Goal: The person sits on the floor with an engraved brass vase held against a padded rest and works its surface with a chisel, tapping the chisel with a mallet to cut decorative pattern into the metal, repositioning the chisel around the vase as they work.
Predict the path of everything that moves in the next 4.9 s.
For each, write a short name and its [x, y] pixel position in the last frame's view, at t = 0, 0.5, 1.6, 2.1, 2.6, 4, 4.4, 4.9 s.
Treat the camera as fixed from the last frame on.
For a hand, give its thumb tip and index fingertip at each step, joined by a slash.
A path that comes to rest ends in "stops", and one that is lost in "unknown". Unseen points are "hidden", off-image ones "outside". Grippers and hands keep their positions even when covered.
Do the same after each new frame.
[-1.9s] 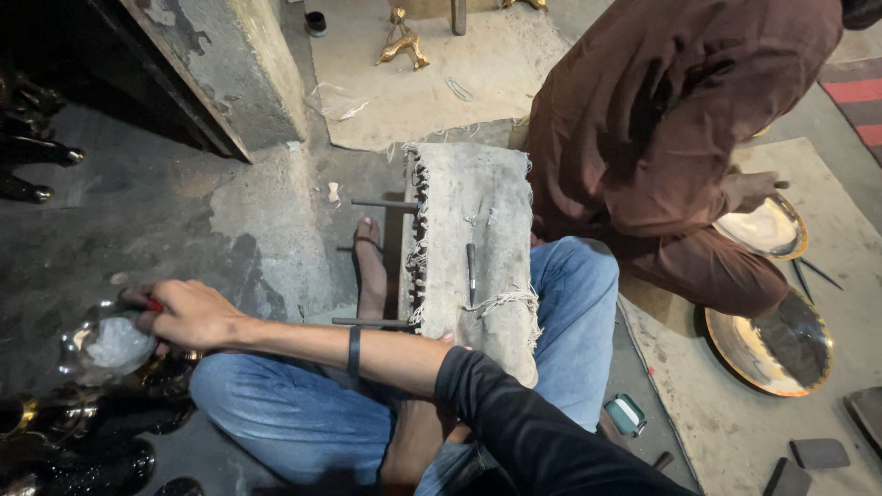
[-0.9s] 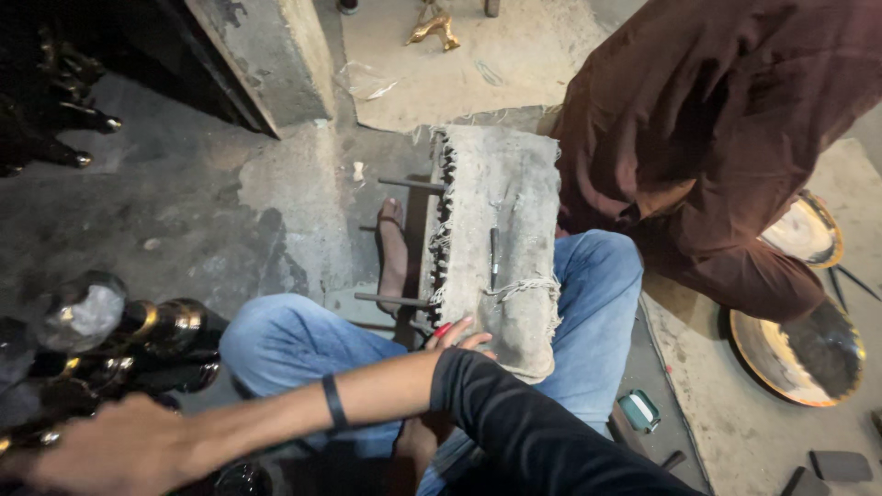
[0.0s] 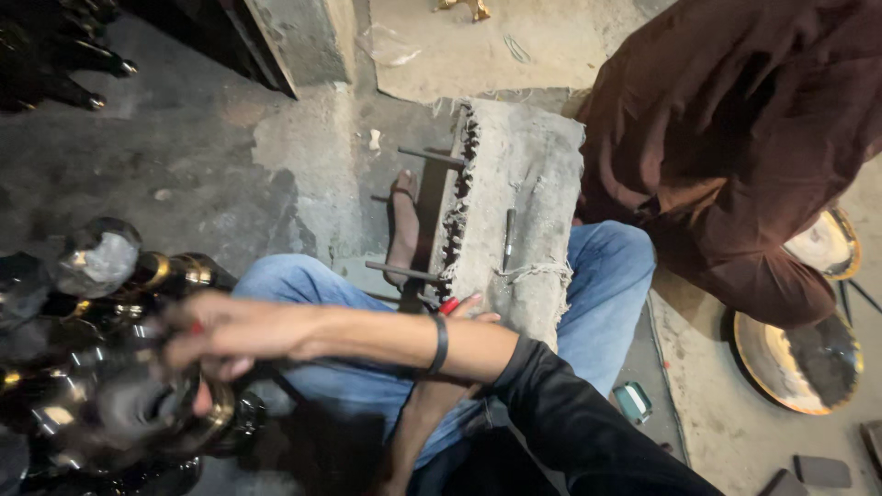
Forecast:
engraved black and brass vase: hidden hidden hidden hidden hidden [223, 428] [514, 245] [624, 304]
engraved black and brass vase: [193, 406] [156, 298] [274, 127] [263, 120] stops
chisel with red grip: [190, 328] [168, 187] [287, 68] hidden hidden [432, 366] [790, 382] hidden
left hand: [498, 354]/[497, 334] [483, 361]/[482, 341] [508, 361]/[515, 346] [544, 330]/[549, 314] [550, 315]/[557, 297] [514, 366]/[525, 354] [472, 320]/[480, 315] [361, 266]/[370, 251]
right hand: [172, 361]/[144, 354] [131, 220]/[104, 223] [230, 47]/[224, 45] [260, 21]/[264, 15] outside [425, 452]/[357, 392] [686, 413]/[717, 328] [808, 467]/outside

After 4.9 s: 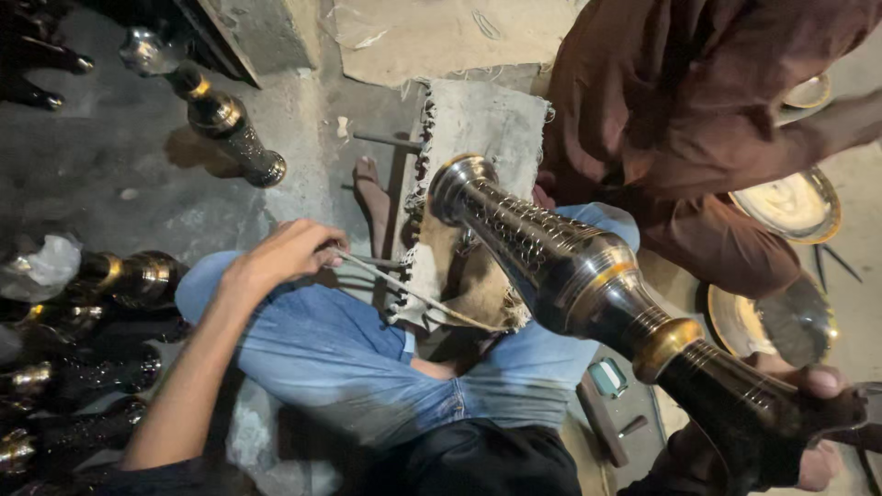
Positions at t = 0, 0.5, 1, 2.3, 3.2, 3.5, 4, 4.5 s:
engraved black and brass vase: [586, 282] [626, 334] [537, 264] [453, 270] [445, 277] stops
grey rope loop: [411, 292] [418, 258] [438, 165] [469, 203] [447, 192] [453, 195] [463, 198] [468, 197]
left hand: [335, 256]/[344, 240] [468, 150]/[468, 143] [474, 97]/[475, 78] [470, 268]/[483, 216] [475, 267]/[483, 221] [474, 266]/[482, 219] [470, 265]/[477, 216] [468, 265]/[465, 199]
right hand: [758, 434]/[839, 387] [756, 458]/[833, 428] [595, 454]/[563, 413] [555, 254]/[555, 210] [485, 217]/[487, 211] [489, 216]/[491, 210] [501, 215]/[503, 209] [496, 221]/[497, 216]

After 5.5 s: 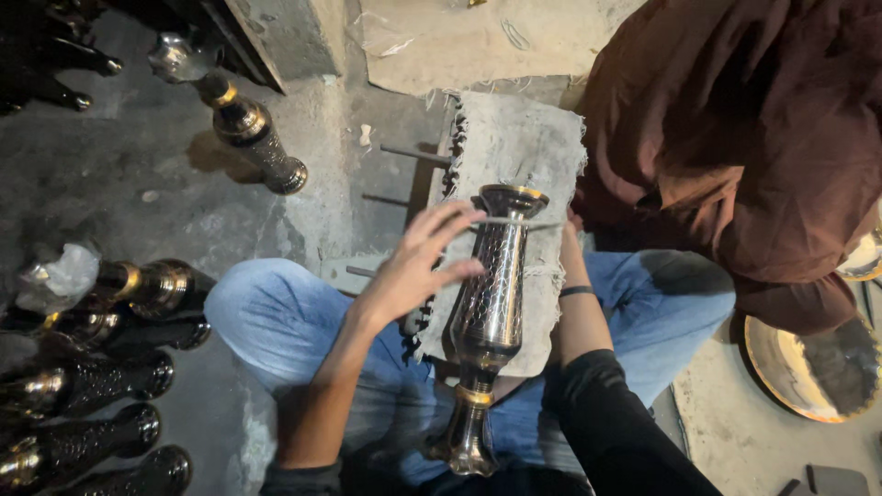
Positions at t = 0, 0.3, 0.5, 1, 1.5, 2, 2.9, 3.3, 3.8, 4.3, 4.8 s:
engraved black and brass vase: [488, 314] [488, 314] [488, 314] [488, 314] [488, 314] [488, 314] [493, 339] [495, 341] [494, 321] stops
chisel with red grip: hidden hidden hidden hidden hidden hidden hidden hidden hidden [543, 291] [504, 181]
cloth-padded wooden rest: [503, 231] [503, 231] [503, 231] [501, 227] [494, 234] [477, 245] stops
grey rope loop: [502, 220] [487, 220] [487, 220] [487, 220] [487, 220] [487, 220] [475, 264] [476, 266] [467, 266] [475, 254] [475, 254]
left hand: [480, 269]/[478, 214] [364, 254]/[356, 231] [347, 281]/[326, 259] [385, 286]/[396, 277] [384, 300]/[401, 290] [435, 356]/[422, 321] [493, 300]/[463, 256] [490, 300]/[464, 260] [451, 293]/[457, 273] [513, 301]/[536, 245] [511, 198]/[525, 169]
right hand: [522, 232]/[521, 227] [546, 193]/[540, 189] [576, 178]/[559, 190] [567, 238]/[541, 235] [548, 261]/[528, 251] [557, 245]/[566, 223] [527, 360]/[540, 311] [482, 406]/[530, 321] [491, 385]/[530, 301] [538, 308]/[548, 244] [620, 302]/[637, 276]

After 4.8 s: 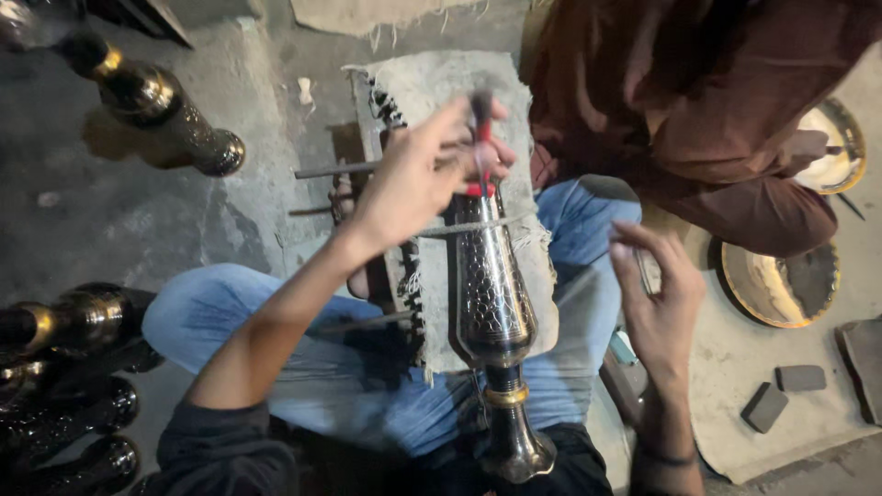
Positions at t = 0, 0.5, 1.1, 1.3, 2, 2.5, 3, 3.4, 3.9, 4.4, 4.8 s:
chisel with red grip: [482, 138] [459, 110] [453, 109] [453, 105] [553, 165] [575, 191] [568, 204] [568, 206] [557, 211] [550, 199] [555, 199]
wooden stick mallet: [623, 390] [619, 384] [624, 378] [633, 374] [587, 308] [607, 281] [597, 276] [577, 293] [596, 295] [591, 285] [607, 262]
left hand: [493, 157]/[504, 120] [480, 137]/[468, 98] [469, 132]/[470, 88] [468, 128]/[469, 82] [540, 176]/[587, 137] [559, 181]/[560, 179] [564, 192]/[559, 186] [559, 191]/[552, 185] [549, 200]/[542, 189] [538, 196]/[550, 186] [525, 203]/[550, 192]
right hand: [614, 254]/[628, 223] [615, 376]/[626, 353] [622, 367]/[630, 355] [634, 347]/[629, 347] [572, 321]/[593, 294] [572, 327]/[587, 297] [561, 322]/[595, 285] [553, 344]/[584, 305] [554, 346]/[587, 302] [556, 333]/[580, 297] [569, 318]/[611, 275]

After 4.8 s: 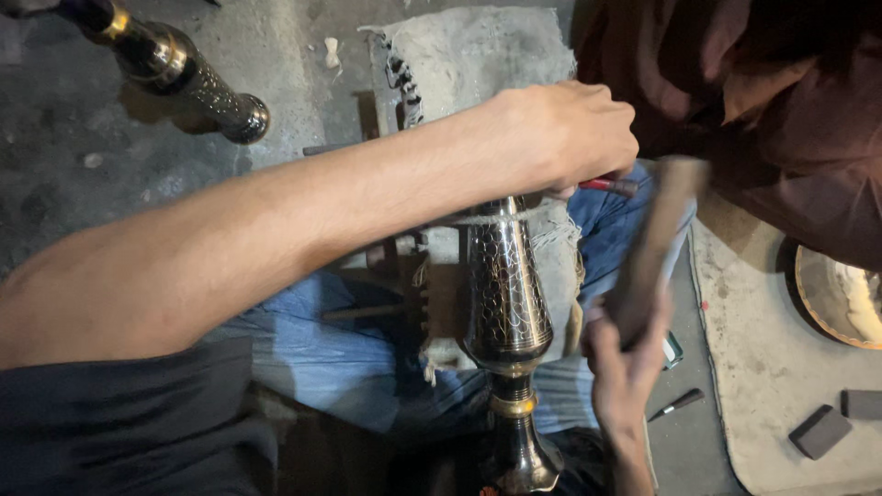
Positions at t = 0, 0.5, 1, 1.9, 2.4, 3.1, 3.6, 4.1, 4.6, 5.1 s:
wooden stick mallet: [650, 258] [699, 241] [710, 253] [654, 248] [668, 237] [753, 235] [675, 258] [655, 258] [694, 239] [759, 250]
left hand: [560, 186]/[591, 175] [563, 176]/[624, 151] [561, 178]/[621, 160] [564, 179]/[615, 166] [571, 184]/[627, 162] [567, 168]/[614, 152] [584, 179]/[625, 174] [579, 181]/[622, 174] [576, 172]/[617, 154] [573, 148]/[607, 140]
right hand: [599, 315]/[653, 273] [609, 303]/[693, 255] [617, 299]/[694, 257] [598, 311]/[667, 263] [618, 303]/[704, 255] [639, 289]/[730, 248] [610, 307]/[697, 259] [610, 310]/[687, 265] [658, 288]/[777, 250] [681, 257]/[792, 217]

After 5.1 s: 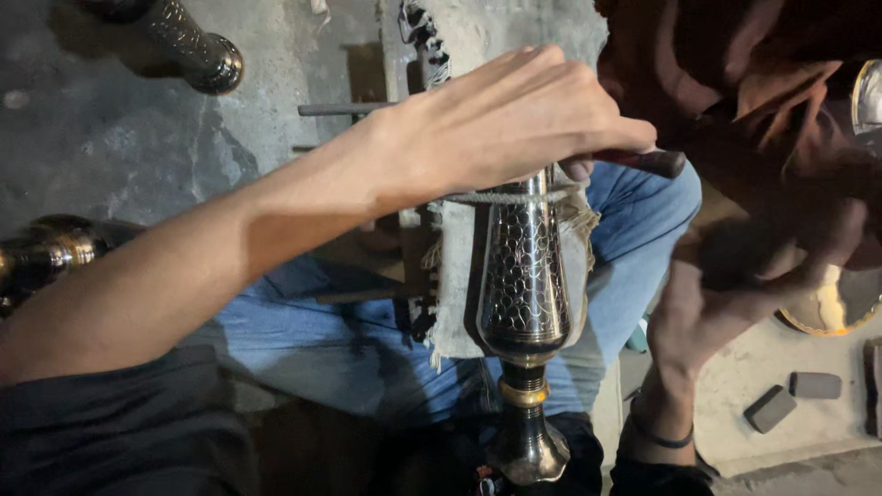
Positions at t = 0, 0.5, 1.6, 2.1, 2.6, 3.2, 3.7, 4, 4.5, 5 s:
chisel with red grip: [623, 158] [627, 167] [610, 187] [616, 188] [605, 179] [613, 179] [603, 203] [604, 204] [610, 181] [594, 185]
wooden stick mallet: [758, 245] [752, 262] [719, 212] [778, 277] [787, 292] [776, 298] [763, 309] [752, 286] [778, 260] [696, 227]
left hand: [594, 130]/[631, 124] [608, 146]/[641, 141] [590, 164]/[611, 167] [583, 158]/[615, 163] [561, 151]/[621, 155] [576, 150]/[632, 157] [566, 165]/[620, 177] [567, 150]/[616, 168] [570, 147]/[627, 155] [556, 145]/[603, 159]
right hand: [678, 247]/[797, 215] [669, 258]/[812, 263] [646, 240]/[705, 220] [693, 243]/[810, 250] [705, 251]/[765, 223] [713, 266]/[792, 253] [690, 271]/[780, 269] [669, 278]/[764, 258] [726, 265]/[794, 232] [708, 239]/[766, 210]

